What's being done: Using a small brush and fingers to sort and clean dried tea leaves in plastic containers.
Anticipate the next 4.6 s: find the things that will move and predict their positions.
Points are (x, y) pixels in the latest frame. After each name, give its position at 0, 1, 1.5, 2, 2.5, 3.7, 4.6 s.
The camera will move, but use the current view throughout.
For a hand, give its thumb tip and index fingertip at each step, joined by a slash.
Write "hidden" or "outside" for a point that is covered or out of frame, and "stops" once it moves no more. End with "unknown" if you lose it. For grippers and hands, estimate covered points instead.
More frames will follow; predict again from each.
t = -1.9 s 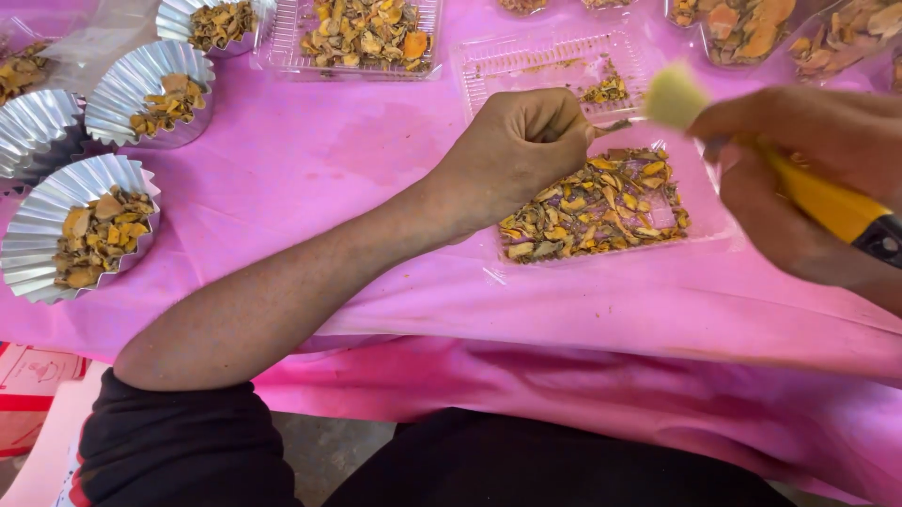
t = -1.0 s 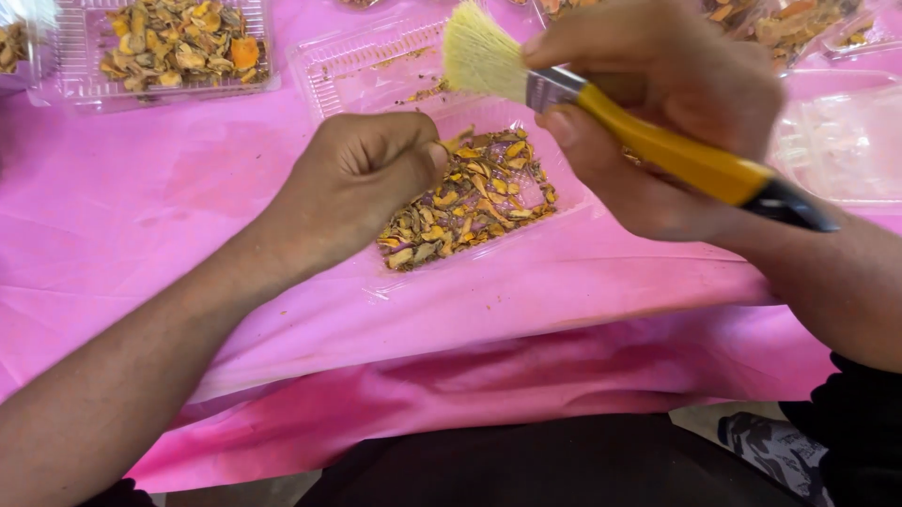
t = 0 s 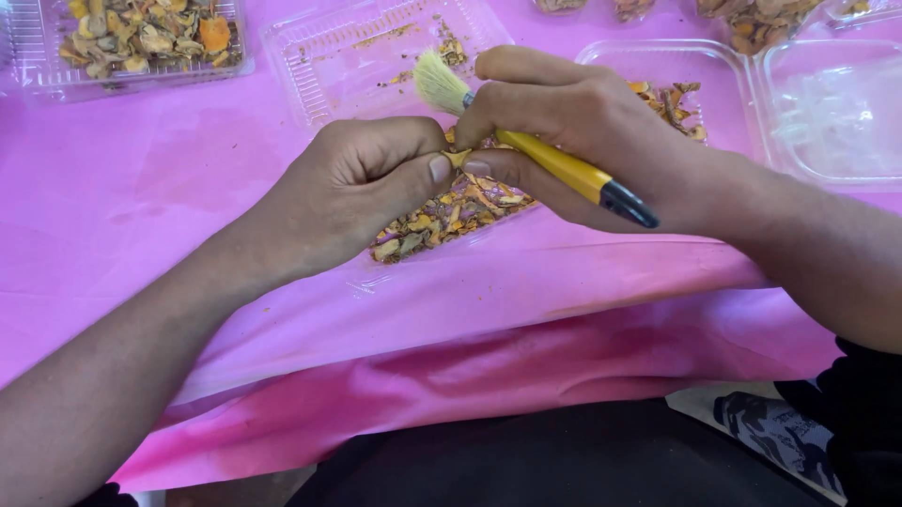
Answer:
yellow-handled paintbrush: (533, 148) (708, 69) (570, 146) (528, 157) (530, 166) (565, 207) (527, 166)
small yellow dried slice: hidden hidden hidden hidden hidden (425, 110) (455, 153)
left hand: (450, 161)/(406, 204) (380, 191)/(346, 207) (342, 215)/(323, 228) (403, 168)/(393, 172) (383, 191)/(375, 211) (420, 121)/(385, 152) (449, 151)/(432, 182)
right hand: (475, 156)/(469, 156) (650, 77)/(633, 87) (523, 122)/(512, 133) (488, 142)/(471, 151) (492, 144)/(473, 157) (506, 163)/(492, 168) (469, 157)/(462, 149)

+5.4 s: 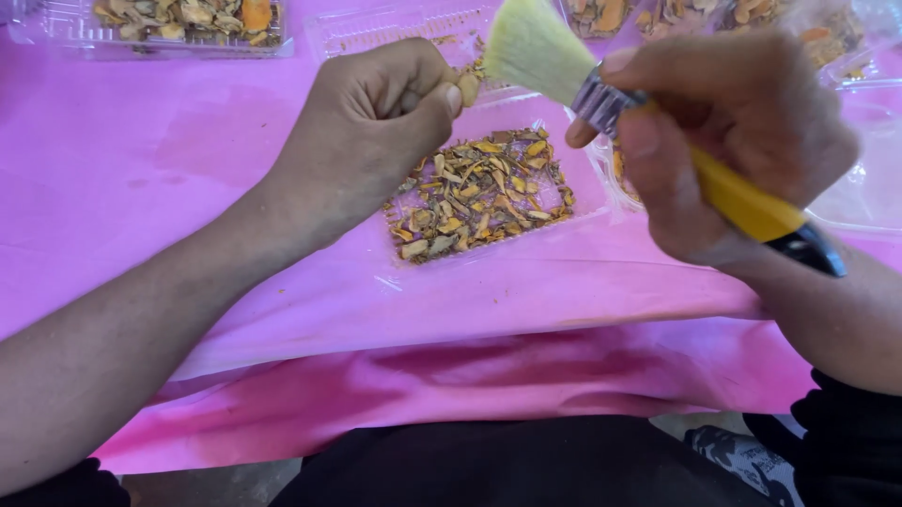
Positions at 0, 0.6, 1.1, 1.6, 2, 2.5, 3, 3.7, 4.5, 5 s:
yellow-handled paintbrush: (676, 152) (587, 155) (739, 86) (573, 158) (575, 157) (641, 122) (619, 182) (582, 157) (621, 170) (586, 159)
small yellow dried slice: (468, 87) (526, 153) hidden hidden hidden hidden hidden hidden hidden hidden
pale tan dried slice: hidden hidden hidden hidden (517, 161) (502, 137) (461, 110) (492, 130) (468, 100) (516, 146)
left hand: (462, 89)/(414, 129) (508, 164)/(500, 183) (421, 147)/(390, 156) (398, 167)/(369, 190) (504, 155)/(477, 174) (492, 135)/(467, 156) (468, 122)/(455, 139) (483, 135)/(475, 151) (471, 101)/(451, 143) (508, 154)/(490, 179)
right hand: (640, 113)/(638, 65) (530, 158)/(536, 144) (657, 90)/(668, 102) (539, 144)/(523, 148) (520, 178)/(520, 165) (595, 97)/(576, 113) (584, 143)/(561, 139) (523, 165)/(521, 119) (582, 128)/(567, 108) (536, 141)/(534, 141)

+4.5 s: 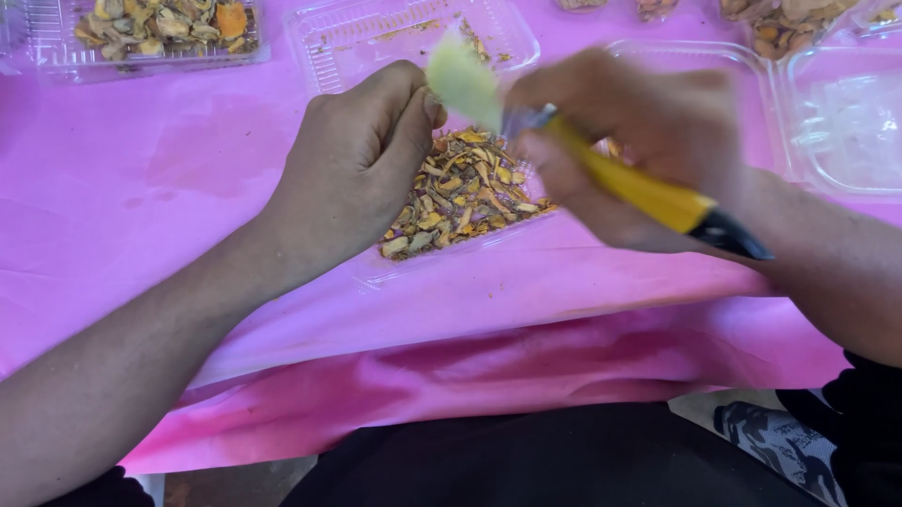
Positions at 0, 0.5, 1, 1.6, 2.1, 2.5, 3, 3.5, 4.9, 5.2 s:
yellow-handled paintbrush: (592, 161) (557, 150) (639, 75) (551, 161) (526, 158) (559, 146) (720, 56) (637, 130) (526, 150) (738, 44)
pale tan dried slice: (431, 96) (483, 141) hidden hidden hidden hidden hidden hidden hidden hidden
grey-beige dried slice: hidden hidden hidden hidden (472, 173) (478, 154) (452, 126) hidden (479, 135) (459, 102)
left hand: (433, 98)/(420, 142) (475, 150)/(463, 177) (419, 256)/(401, 252) (444, 221)/(406, 233) (451, 179)/(444, 177) (468, 178)/(466, 163) (445, 134)/(439, 153) (432, 138)/(404, 151) (482, 168)/(476, 192) (456, 134)/(412, 165)
right hand: (547, 118)/(527, 98) (501, 136)/(502, 134) (653, 104)/(628, 112) (491, 166)/(492, 150) (473, 186)/(469, 171) (483, 156)/(488, 159) (604, 69)/(630, 87) (570, 136)/(561, 99) (501, 123)/(493, 108) (669, 59)/(642, 67)

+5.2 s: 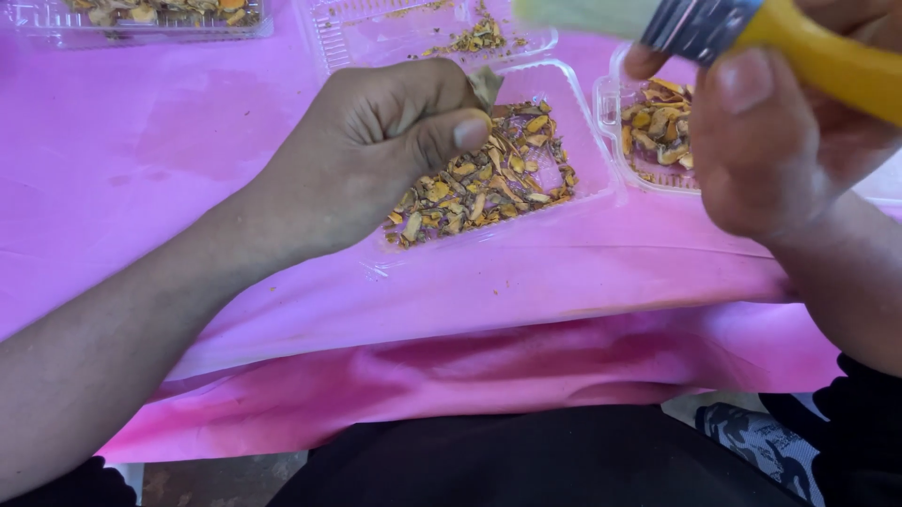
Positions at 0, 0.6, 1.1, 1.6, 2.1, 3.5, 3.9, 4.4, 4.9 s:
yellow-handled paintbrush: (789, 39) (769, 74) (615, 69) (583, 142) (754, 32) (694, 36) (541, 77) (542, 89) (539, 80)
grey-beige dried slice: (485, 87) (489, 80) (510, 90) (520, 146) (478, 94) hidden hidden hidden hidden
left hand: (481, 121)/(430, 153) (478, 103)/(446, 138) (473, 108)/(490, 104) (501, 188)/(494, 171) (464, 114)/(462, 124) (377, 187)/(372, 199) (419, 184)/(418, 221) (441, 166)/(432, 164) (444, 141)/(437, 157)
right hand: (714, 52)/(681, 60) (683, 50)/(692, 106) (543, 78)/(522, 49) (528, 132)/(524, 148) (677, 31)/(641, 82) (708, 75)/(730, 67) (604, 133)/(502, 104) (583, 135)/(519, 117) (580, 122)/(513, 117)

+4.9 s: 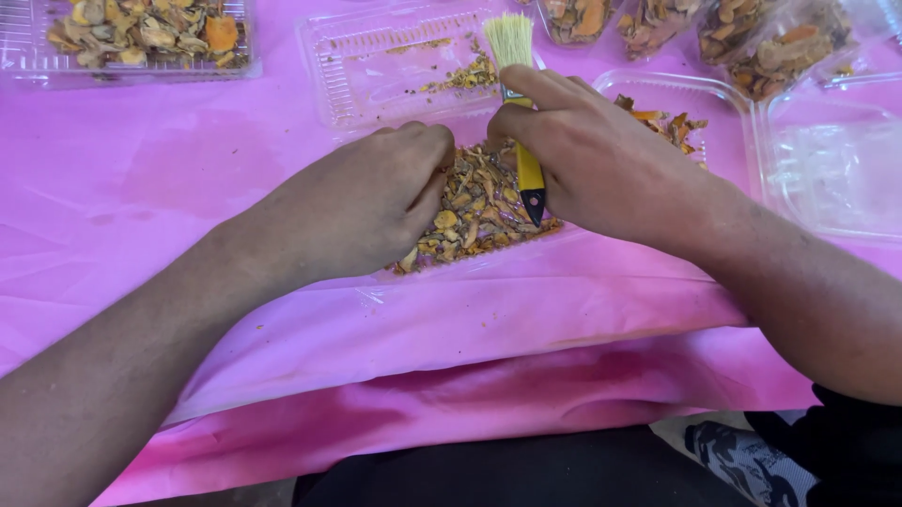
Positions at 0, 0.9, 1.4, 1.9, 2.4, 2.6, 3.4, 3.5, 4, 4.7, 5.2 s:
yellow-handled paintbrush: (521, 120) (516, 123) (539, 120) (628, 122) (596, 186) (585, 131) (571, 186) (620, 190) (578, 124) (693, 70) (566, 145)
dark brown dried slice: hidden hidden (476, 134) (444, 114) (428, 108) (439, 113) (425, 90) (424, 87) (455, 112) (626, 101) (626, 101)
left hand: (431, 177)/(425, 191) (435, 178)/(425, 189) (468, 142)/(453, 155) (434, 109)/(406, 145) (424, 97)/(403, 134) (432, 105)/(416, 138) (420, 116)/(392, 156) (414, 109)/(372, 148) (446, 130)/(409, 166) (432, 173)/(421, 190) (419, 241)/(390, 234)
right hand: (561, 158)/(497, 153) (519, 162)/(485, 158) (484, 136)/(484, 133) (599, 88)/(556, 126) (553, 146)/(519, 168) (530, 111)/(507, 103) (536, 163)/(510, 152) (576, 138)/(533, 155) (546, 115)/(516, 103) (666, 80)/(653, 84) (519, 138)/(529, 159)

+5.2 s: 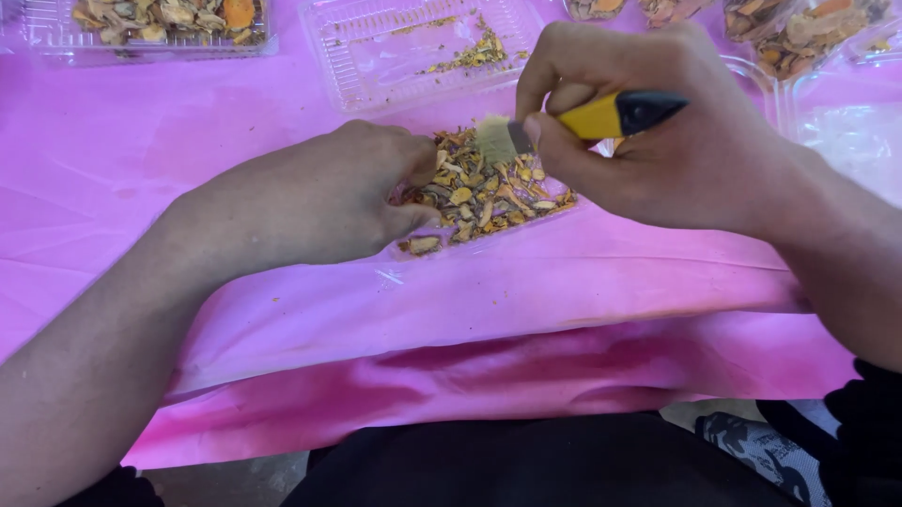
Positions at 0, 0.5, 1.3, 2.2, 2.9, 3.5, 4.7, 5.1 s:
yellow-handled paintbrush: (578, 123) (571, 157) (583, 153) (568, 131) (603, 141) (671, 72) (660, 165) (698, 67)
oval yellow dried slice: hidden hidden hidden (505, 151) (444, 94) (461, 93) (465, 103) (494, 116)
left hand: (428, 222)/(400, 215) (424, 222)/(388, 238) (438, 218)/(410, 222) (492, 169)/(483, 179) (433, 132)/(418, 137) (440, 125)/(430, 141) (458, 116)/(425, 151) (488, 121)/(470, 160)
right hand: (530, 116)/(540, 137) (536, 137)/(529, 155) (535, 141)/(531, 153) (519, 140)/(527, 148) (568, 128)/(572, 97) (634, 53)/(602, 54) (621, 152)/(579, 152) (675, 49)/(627, 63)

